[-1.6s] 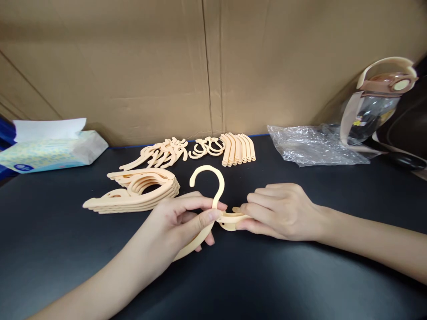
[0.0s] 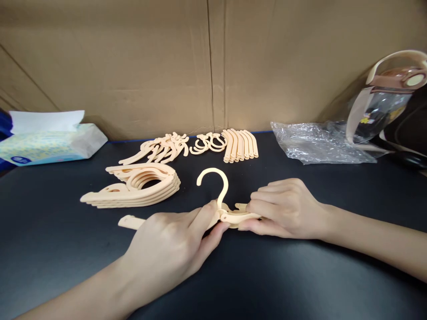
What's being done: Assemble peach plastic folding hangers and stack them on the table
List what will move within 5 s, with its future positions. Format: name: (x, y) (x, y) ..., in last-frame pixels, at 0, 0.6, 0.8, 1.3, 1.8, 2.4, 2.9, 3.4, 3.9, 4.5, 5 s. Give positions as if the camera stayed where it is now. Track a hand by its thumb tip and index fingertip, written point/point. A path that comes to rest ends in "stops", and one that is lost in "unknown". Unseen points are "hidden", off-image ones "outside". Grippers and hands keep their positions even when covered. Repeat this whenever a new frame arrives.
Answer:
peach folding hanger body with hook: (222, 212) (223, 216) (222, 215) (221, 210) (220, 209) (222, 212) (228, 213) (233, 212) (248, 202) (249, 185) (248, 182)
left hand: (224, 223)/(216, 220) (224, 226)/(216, 226) (223, 224)/(217, 222) (222, 218)/(219, 210) (221, 215)/(215, 212) (222, 219)/(217, 219) (227, 224)/(224, 217) (228, 230)/(223, 225) (230, 233)/(229, 215) (211, 209)/(222, 199) (209, 199)/(213, 193)
right hand: (239, 224)/(259, 217) (240, 227)/(262, 225) (240, 226)/(263, 224) (239, 220)/(255, 214) (250, 204)/(255, 207) (245, 209)/(245, 208) (245, 211)/(240, 207) (245, 214)/(227, 202) (245, 209)/(244, 197) (258, 177)/(257, 183) (256, 174)/(252, 182)

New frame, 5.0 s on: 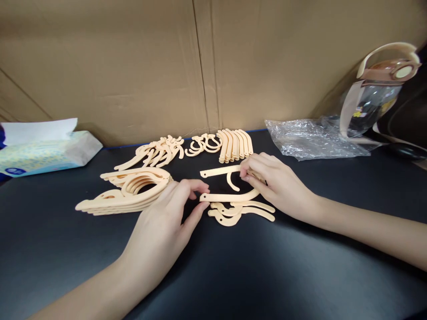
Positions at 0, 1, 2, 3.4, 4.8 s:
peach curved hanger extension piece: (240, 214) (240, 214) (241, 219) (242, 233) (221, 215)
peach curved hanger extension piece: (240, 204) (240, 204) (240, 204) (242, 223) (230, 230)
left hand: (204, 201)/(207, 195) (202, 205)/(213, 211) (224, 241)/(241, 234) (224, 246)/(238, 241) (199, 213)/(227, 214)
right hand: (250, 174)/(246, 181) (252, 176)/(244, 186) (250, 175)/(243, 186) (246, 197)/(238, 205) (239, 199)/(228, 189)

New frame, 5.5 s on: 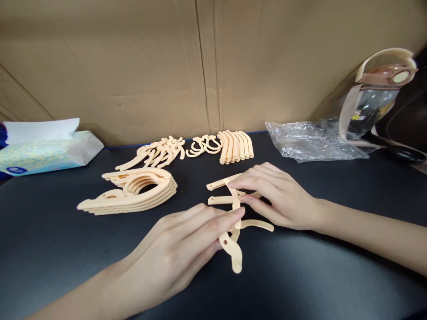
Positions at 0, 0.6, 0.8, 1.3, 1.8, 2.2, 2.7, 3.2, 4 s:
peach curved hanger extension piece: (234, 226) (219, 233) (215, 233) (217, 213) (206, 207) (203, 206) stops
left hand: (219, 238)/(249, 215) (224, 250)/(240, 246) (225, 251)/(228, 256) (208, 218)/(211, 222) (209, 207)/(203, 211) (204, 206)/(202, 211) (201, 205)/(199, 214) stops
right hand: (242, 199)/(228, 192) (247, 239)/(218, 229) (247, 246)/(216, 233) (241, 217)/(247, 218) (241, 201)/(254, 208) (243, 195)/(251, 200) (249, 188)/(235, 198) (244, 191)/(230, 193) (245, 193)/(234, 201)

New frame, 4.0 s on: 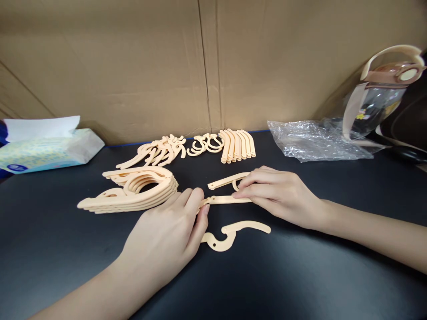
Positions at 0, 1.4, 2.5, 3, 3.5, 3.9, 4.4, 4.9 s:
peach folding hanger body with hook: (238, 190) (237, 190) (240, 192) (238, 193) (240, 196) (240, 197) stops
peach curved hanger extension piece: (204, 203) (208, 205) (203, 211) (205, 213) (208, 214) (208, 216) (208, 222) (208, 226)
left hand: (202, 204)/(200, 213) (204, 207)/(199, 221) (217, 213)/(199, 222) (219, 217)/(204, 222) (220, 221)/(200, 226) (224, 223)/(199, 227) (226, 224)/(201, 230) (220, 224)/(200, 226)
right hand: (248, 193)/(236, 201) (240, 206)/(239, 206) (243, 208)/(245, 212) (243, 209)/(243, 214) (240, 215)/(243, 214) (239, 213)/(243, 212) (238, 215)/(244, 214) (239, 218)/(244, 216)

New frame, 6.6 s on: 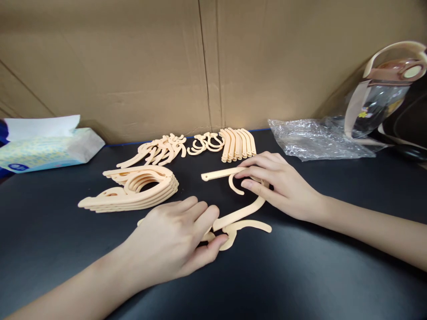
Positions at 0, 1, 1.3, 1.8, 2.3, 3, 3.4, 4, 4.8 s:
peach folding hanger body with hook: (244, 191) (249, 182) (247, 179) (245, 179) (243, 180) (243, 182) (241, 192) (239, 195) (235, 195)
peach curved hanger extension piece: (206, 234) (216, 191) (217, 191) (219, 195) (221, 203) (220, 213) hidden hidden (212, 200)
left hand: (219, 229)/(206, 234) (195, 213)/(226, 209) (199, 215)/(218, 216) (214, 219)/(214, 219) (210, 222)/(221, 217) (211, 225)/(228, 220) (212, 222)/(228, 217) (212, 214)/(219, 213) (237, 286)/(232, 235)
right hand: (243, 184)/(236, 185) (246, 170)/(238, 165) (246, 171)/(238, 162) (245, 173)/(237, 163) (244, 175)/(236, 164) (242, 182)/(233, 168) (240, 197)/(231, 185) (240, 200)/(229, 189) (240, 203)/(227, 191)

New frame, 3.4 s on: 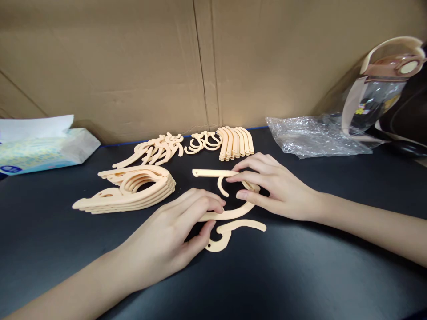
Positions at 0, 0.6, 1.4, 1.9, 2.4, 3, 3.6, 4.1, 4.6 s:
peach folding hanger body with hook: (238, 191) (236, 194) (232, 193) (224, 195) (221, 202) (220, 213) (219, 215) (210, 219) (205, 219)
peach curved hanger extension piece: hidden hidden (209, 199) (205, 187) (205, 188) (204, 190) (214, 188) stops
peach curved hanger extension piece: (228, 229) (228, 229) (228, 229) (228, 229) (228, 229) (228, 229) (228, 229) (240, 256) (271, 190)
left hand: (208, 222)/(225, 216) (209, 214)/(216, 212) (233, 285)/(229, 234) (209, 207)/(208, 199) (209, 206)/(209, 195) (217, 216)/(212, 197) (224, 223)/(217, 200) (202, 208)/(213, 192) (182, 210)/(213, 194)
right hand: (237, 196)/(228, 184) (237, 199)/(226, 188) (237, 202)/(224, 190) (236, 206)/(223, 189) (237, 215)/(226, 200) (238, 238)/(229, 216) (241, 266)/(235, 228) (248, 250)/(245, 249) (269, 183)/(272, 190)

